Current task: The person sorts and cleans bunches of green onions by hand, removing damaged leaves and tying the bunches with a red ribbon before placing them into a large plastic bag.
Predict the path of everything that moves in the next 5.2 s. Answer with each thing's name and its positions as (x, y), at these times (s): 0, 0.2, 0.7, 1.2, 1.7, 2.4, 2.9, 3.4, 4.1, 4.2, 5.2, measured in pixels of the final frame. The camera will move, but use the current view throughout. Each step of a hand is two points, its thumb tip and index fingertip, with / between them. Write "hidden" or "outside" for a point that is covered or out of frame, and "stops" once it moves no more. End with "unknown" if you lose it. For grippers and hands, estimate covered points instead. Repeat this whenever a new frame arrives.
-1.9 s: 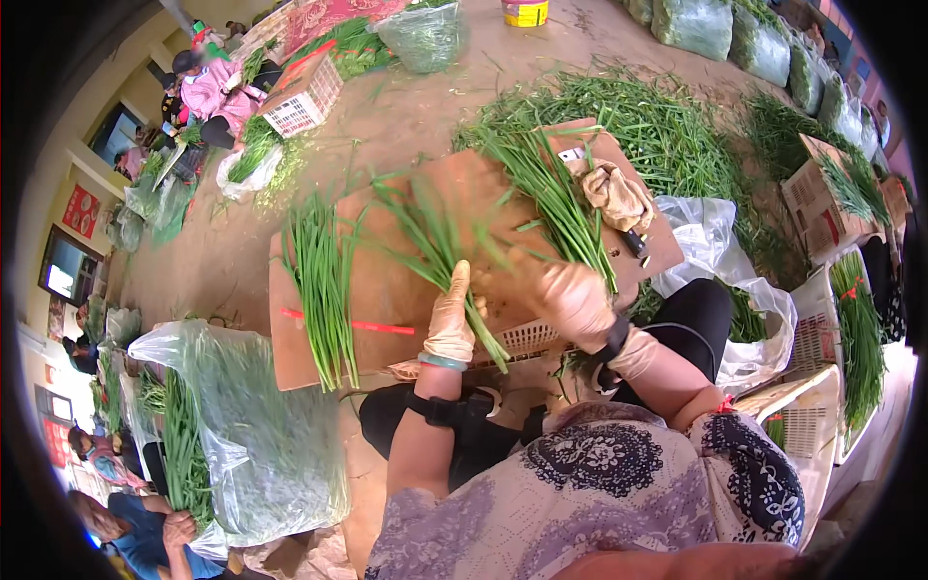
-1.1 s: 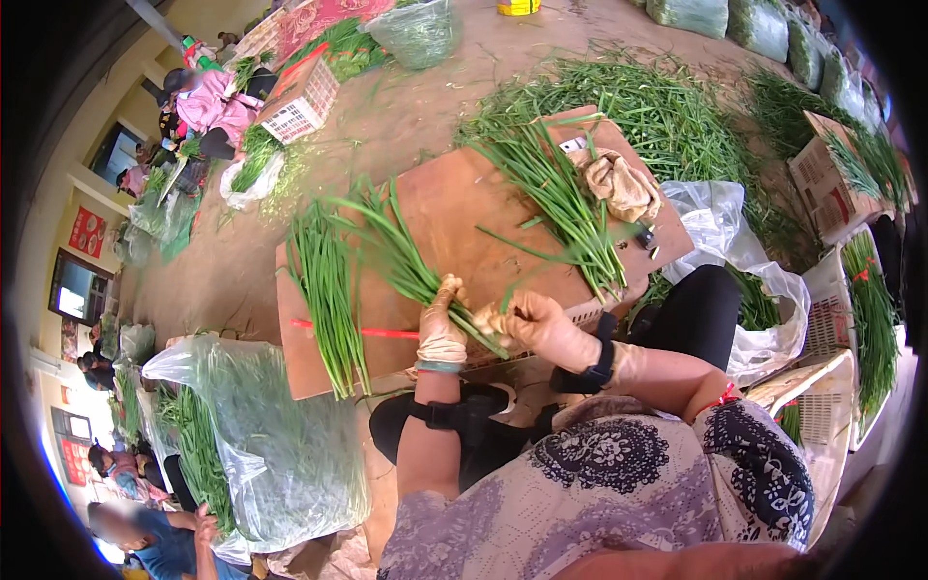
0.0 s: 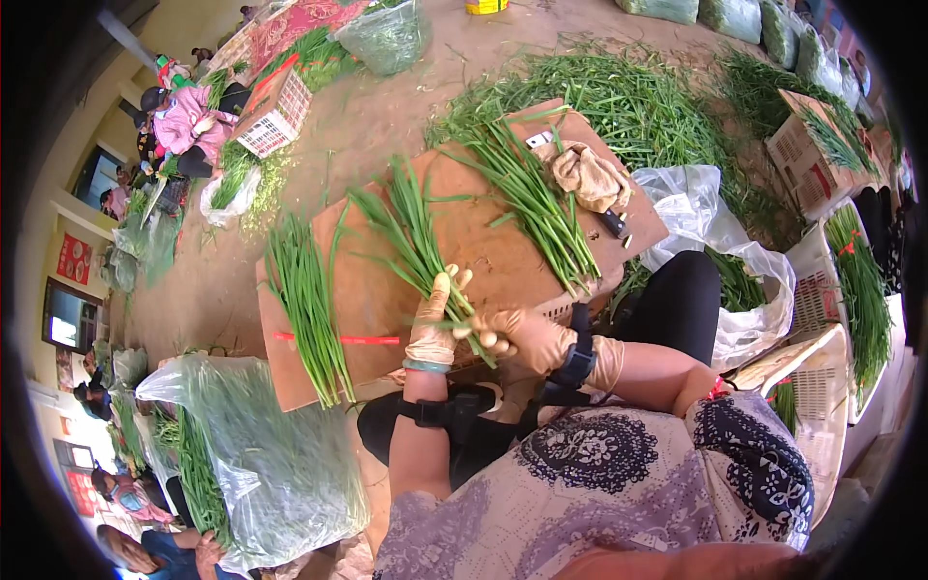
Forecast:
bunch of green onions: (428, 268) (424, 271) (392, 277) (401, 262) (433, 271) (424, 280) (354, 257) (381, 265) (383, 270) (380, 270) (417, 274)
loose green onion stalks: (539, 203) (539, 203) (539, 203) (539, 203) (539, 203) (539, 203) (539, 203) (488, 229) stops
left hand: (445, 278)/(453, 270) (447, 286)/(440, 271) (422, 279)/(422, 268) (443, 281)/(437, 270) (430, 288)/(450, 283) (452, 294)/(454, 285) (405, 294)/(399, 271) (420, 284)/(416, 266) (420, 284)/(414, 265) (418, 283)/(411, 263) (445, 280)/(447, 273)
right hand: (481, 317)/(469, 334) (478, 356)/(475, 372) (587, 208)/(593, 176) (533, 283)/(523, 283) (472, 354)/(472, 352) (478, 357)/(478, 348) (621, 133)/(630, 128) (527, 262)/(530, 254) (643, 49)/(649, 44) (651, 30)/(657, 27) (475, 342)/(480, 332)

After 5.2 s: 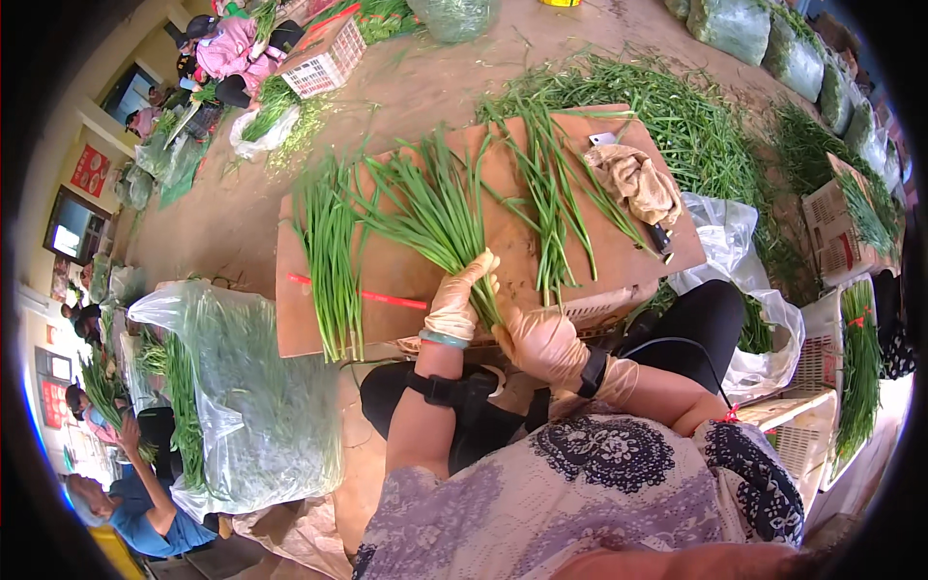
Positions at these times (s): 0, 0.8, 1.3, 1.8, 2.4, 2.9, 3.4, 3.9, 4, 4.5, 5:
bunch of green onions: (457, 244) (435, 253) (394, 247) (433, 227) (414, 229) (440, 241) (421, 235) (401, 238) (399, 230) (424, 234) (425, 234)
left hand: (483, 255)/(485, 249) (470, 297)/(464, 278) (441, 282)/(438, 259) (478, 250)/(476, 235) (455, 247)/(450, 228) (460, 253)/(470, 243) (462, 247)/(455, 228) (440, 254)/(435, 235) (438, 251)/(432, 235) (465, 258)/(457, 240) (460, 258)/(458, 242)
right hand: (503, 325)/(510, 316) (473, 150)/(464, 142) (620, 67)/(630, 71) (565, 265)/(578, 261) (716, 60)/(723, 62) (495, 326)/(498, 314) (518, 331)/(524, 326) (552, 200)/(556, 201) (636, 111)/(625, 99) (565, 283)/(575, 275) (719, 16)/(733, 32)

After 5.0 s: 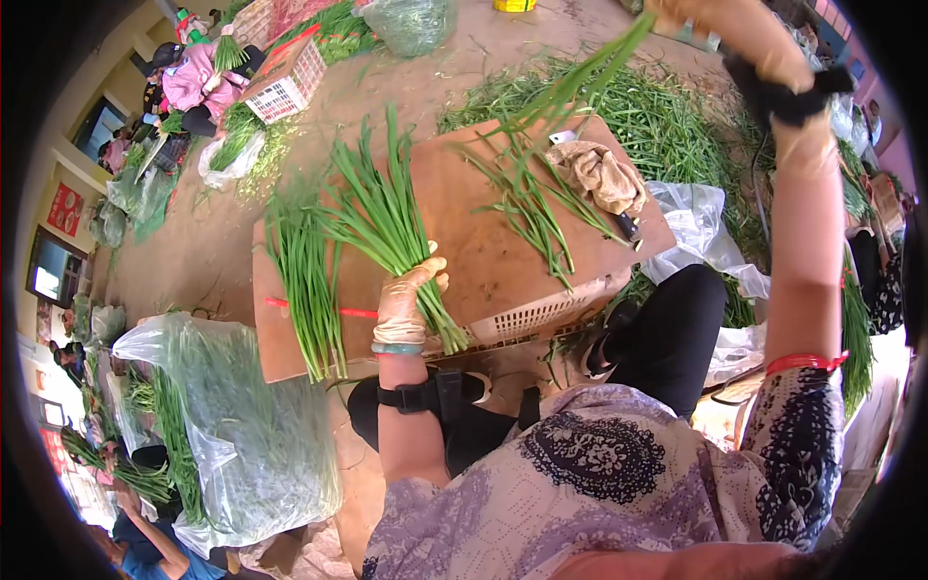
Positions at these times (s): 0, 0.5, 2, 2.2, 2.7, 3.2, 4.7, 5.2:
bunch of green onions: (399, 244) (400, 246) (409, 243) (396, 237) (423, 250) (397, 257) (384, 242) (375, 228)
loose green onion stalks: (534, 215) (534, 215) (534, 215) (534, 215) (534, 215) (534, 215) (495, 184) hidden
left hand: (436, 264)/(432, 249) (431, 269)/(432, 252) (435, 257)/(437, 238) (433, 261)/(440, 237) (446, 262)/(450, 250) (427, 269)/(426, 262) (407, 290)/(415, 264) (396, 269)/(398, 250)
right hand: (671, 3)/(686, 17) outside (564, 231)/(570, 227) (579, 179)/(584, 179) (510, 346)/(486, 301) (610, 204)/(618, 205) (513, 238)/(513, 237) (473, 224)/(467, 223)

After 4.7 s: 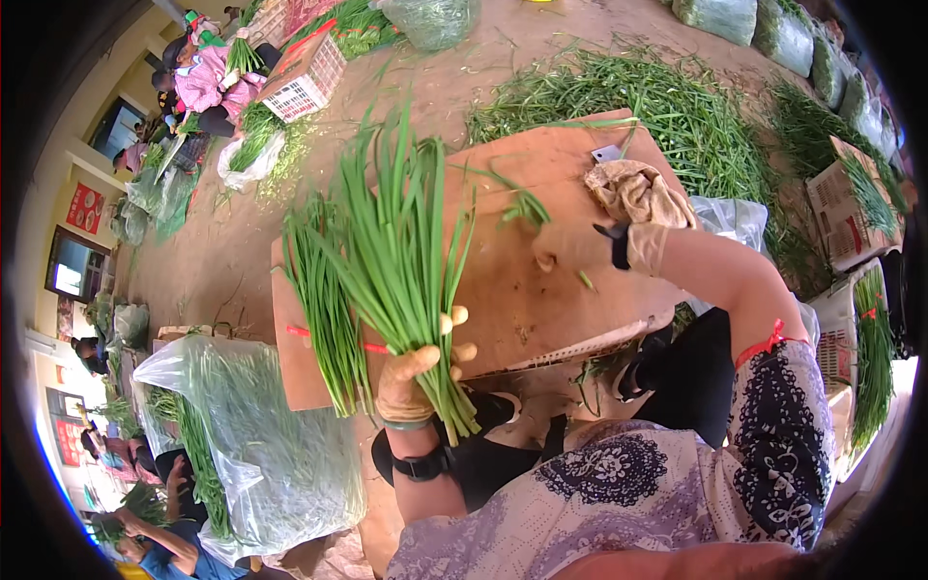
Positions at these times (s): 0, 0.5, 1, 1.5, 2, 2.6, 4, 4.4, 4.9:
bunch of green onions: (409, 297) (398, 276) (414, 258) (380, 266) (385, 270) (459, 282) (503, 304) (507, 293) (518, 300)
left hand: (435, 353)/(443, 319) (423, 326)/(425, 299) (443, 315)/(442, 289) (428, 315)/(413, 271) (428, 314)/(415, 278) (504, 315)/(512, 308) (558, 345)/(562, 339) (564, 349)/(568, 344) (574, 341)/(578, 335)
right hand: (549, 268)/(549, 265) (506, 251)/(500, 249) (625, 103)/(600, 89) (618, 102)/(625, 87) (533, 137)/(526, 129) (498, 284)/(498, 307) (392, 215)/(391, 214) (464, 95)/(475, 72) (396, 235)/(413, 221)

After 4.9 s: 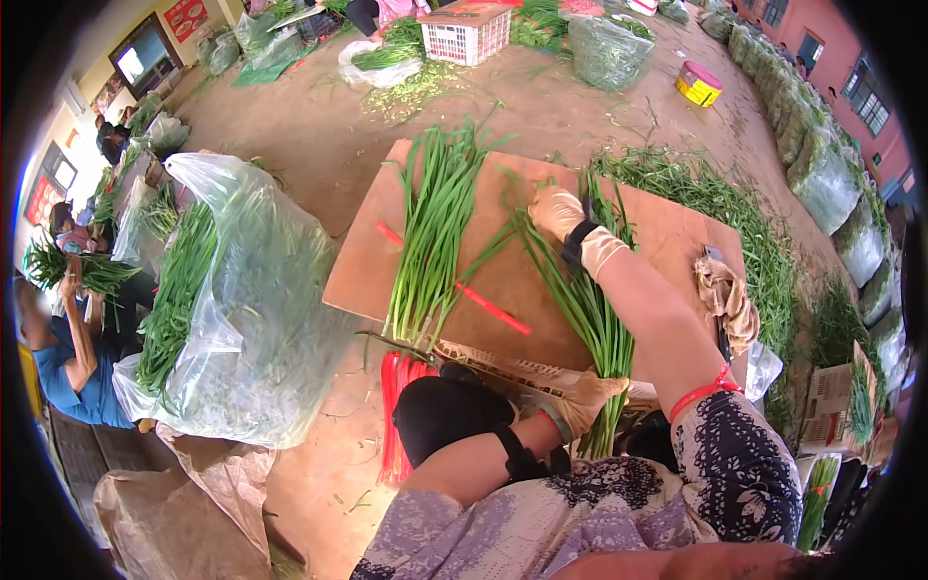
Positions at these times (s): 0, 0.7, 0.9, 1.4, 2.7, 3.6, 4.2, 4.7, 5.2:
bunch of green onions: (597, 322) (606, 319) (600, 324) (608, 320) (654, 235) (647, 257) (705, 271) (723, 287) (741, 302)
left hand: (625, 380)/(629, 377) (625, 382)/(630, 378) (618, 382)/(622, 379) (603, 366)/(606, 372) (590, 299)/(589, 249) (607, 325)/(611, 283) (605, 296)/(610, 266) (605, 344)/(612, 327) (615, 350)/(620, 345)
right hand: (521, 207)/(539, 206) (538, 202)/(539, 208) (536, 192)/(535, 194) (719, 249)/(722, 238) (611, 316)/(607, 264) (603, 298)/(606, 256) (681, 238)/(675, 218) (701, 253)/(695, 239) (713, 267)/(714, 242)

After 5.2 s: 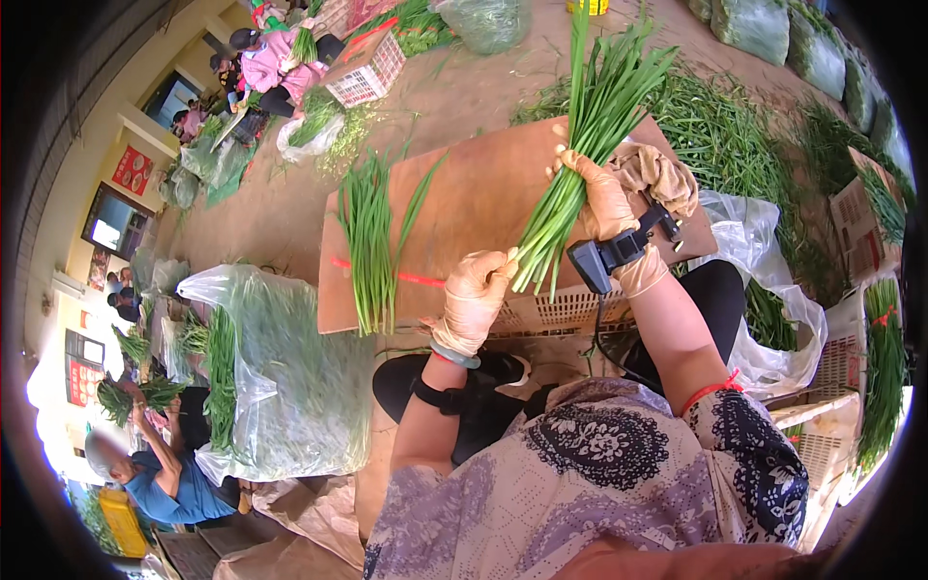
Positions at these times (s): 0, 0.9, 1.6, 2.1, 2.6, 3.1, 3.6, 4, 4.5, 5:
bunch of green onions: (580, 167) (483, 182) (386, 241) (387, 239) (388, 231) (399, 229) (392, 208) (405, 178) stops
red ribbon: (402, 275) (402, 275) (402, 275) (402, 275) (411, 266) (424, 252) (424, 252) (424, 252) hidden hidden
white plastic bag of greens: (761, 290) (761, 290) (761, 290) (761, 290) (761, 290) (761, 290) (761, 290) (763, 282) (754, 271) (758, 258)
left hand: (513, 268)/(513, 262) (432, 320)/(439, 307) (409, 289)/(369, 246) (408, 284)/(363, 249) (408, 282)/(367, 243) (418, 276)/(371, 239) (398, 264)/(374, 233) (516, 191)/(522, 145) (733, 270)/(742, 265) (719, 259)/(735, 265)
right hand: (567, 153)/(563, 132) (459, 165)/(453, 155) (370, 245)/(381, 243) (433, 257)/(434, 240) (445, 247)/(418, 254) (491, 269)/(462, 255) (841, 372)/(855, 352) (778, 290)/(783, 268) (786, 211)/(787, 208) (820, 216)/(822, 214)

